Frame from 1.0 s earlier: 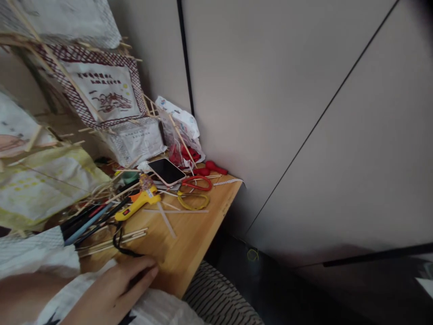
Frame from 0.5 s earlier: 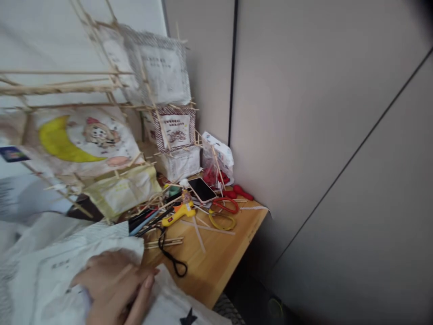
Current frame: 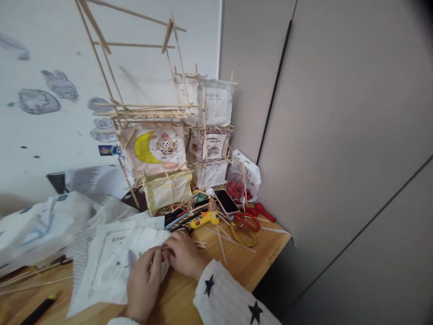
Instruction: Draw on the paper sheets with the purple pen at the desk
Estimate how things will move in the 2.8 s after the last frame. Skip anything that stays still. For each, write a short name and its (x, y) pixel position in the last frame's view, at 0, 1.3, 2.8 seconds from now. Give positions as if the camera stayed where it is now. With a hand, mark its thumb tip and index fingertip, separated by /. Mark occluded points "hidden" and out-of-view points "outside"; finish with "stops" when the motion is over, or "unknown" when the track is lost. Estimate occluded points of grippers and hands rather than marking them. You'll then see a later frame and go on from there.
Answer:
left hand: (162, 253)/(165, 255) (152, 258)/(159, 265) (157, 248)/(161, 257)
right hand: (168, 252)/(163, 251) (164, 273)/(157, 273) (164, 277)/(155, 268)

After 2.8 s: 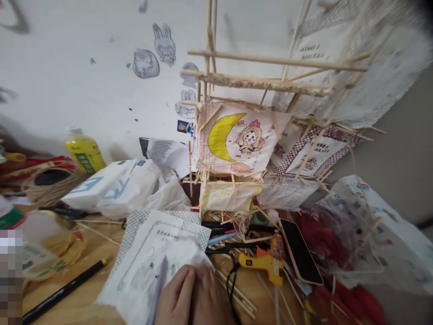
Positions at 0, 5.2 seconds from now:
purple pen: (158, 287) outside
right hand: (193, 294)/(188, 273) outside/(391, 318)

